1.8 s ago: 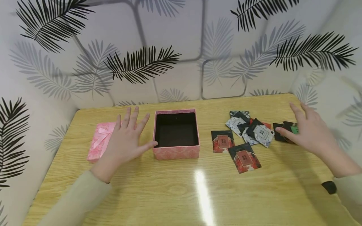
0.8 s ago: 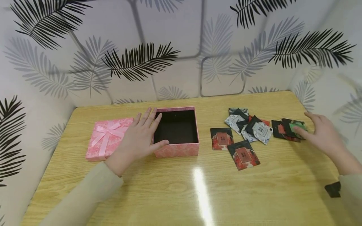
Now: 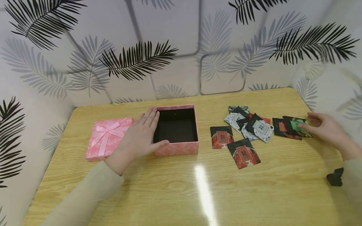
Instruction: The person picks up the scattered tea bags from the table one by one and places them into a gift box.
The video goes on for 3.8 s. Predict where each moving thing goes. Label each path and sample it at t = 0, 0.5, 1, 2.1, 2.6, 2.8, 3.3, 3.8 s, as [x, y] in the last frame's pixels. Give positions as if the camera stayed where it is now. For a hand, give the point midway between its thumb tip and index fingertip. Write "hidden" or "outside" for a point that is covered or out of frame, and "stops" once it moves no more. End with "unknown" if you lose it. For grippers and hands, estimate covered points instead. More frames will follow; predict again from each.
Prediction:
green and black tea bag: [297, 126] [295, 127] [296, 126] [296, 122] [283, 114] [275, 112] [253, 110] [233, 107]
right hand: [295, 117] [290, 122] [291, 123] [295, 109] [282, 101] [273, 100] [251, 97] [233, 94]

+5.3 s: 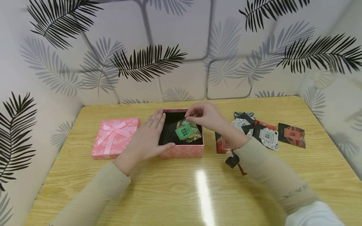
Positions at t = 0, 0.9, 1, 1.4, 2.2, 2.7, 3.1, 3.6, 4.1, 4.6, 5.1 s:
green and black tea bag: [184, 131] [182, 137] stops
right hand: [187, 118] [182, 127] [182, 126] [182, 121] [195, 115] [213, 111] [231, 110] [257, 111] [277, 115] [287, 121] [293, 124]

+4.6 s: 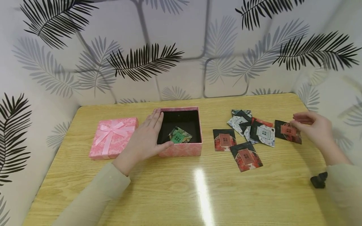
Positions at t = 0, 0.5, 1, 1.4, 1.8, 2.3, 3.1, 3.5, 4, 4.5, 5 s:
red and black tea bag: [288, 132] [288, 132] [288, 132] [288, 132] [288, 131] [287, 130] [289, 127] [288, 123] [283, 115] [266, 110] [245, 102]
right hand: [283, 118] [289, 121] [288, 123] [286, 124] [286, 125] [284, 125] [287, 120] [288, 115] [283, 107] [265, 101] [246, 94]

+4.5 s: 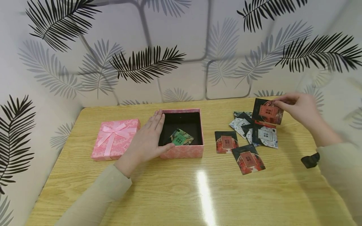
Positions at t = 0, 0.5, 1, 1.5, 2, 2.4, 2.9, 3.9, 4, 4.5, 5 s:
red and black tea bag: [268, 112] [247, 105] [227, 101] [208, 106] [190, 117] [183, 126] [178, 134] [180, 133] stops
right hand: [267, 102] [248, 96] [229, 93] [210, 96] [192, 107] [185, 115] [181, 124] [182, 122] [182, 121] [187, 116] [198, 111]

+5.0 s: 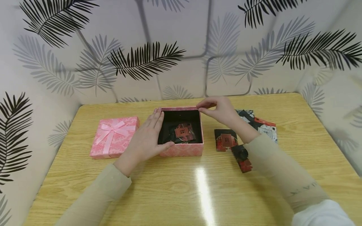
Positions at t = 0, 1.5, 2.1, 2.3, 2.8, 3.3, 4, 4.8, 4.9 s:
gray-white and black tea bag: [268, 132] [268, 132] [268, 132] [268, 132] [267, 134] [267, 134] [268, 129] [270, 123] [270, 121]
right hand: [198, 109] [252, 107] [259, 116] [258, 117] [256, 121] [256, 123] [258, 120] [264, 113] [264, 111]

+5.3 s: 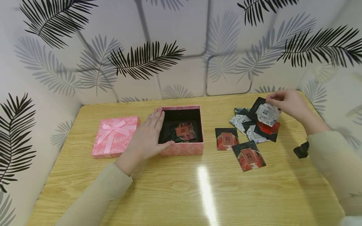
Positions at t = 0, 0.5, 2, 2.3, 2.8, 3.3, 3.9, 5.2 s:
gray-white and black tea bag: [265, 112] [248, 104] [194, 108] [186, 116] [183, 130] [183, 133] stops
right hand: [260, 101] [244, 94] [192, 97] [183, 106] [180, 118] [180, 123] [180, 120] [217, 110]

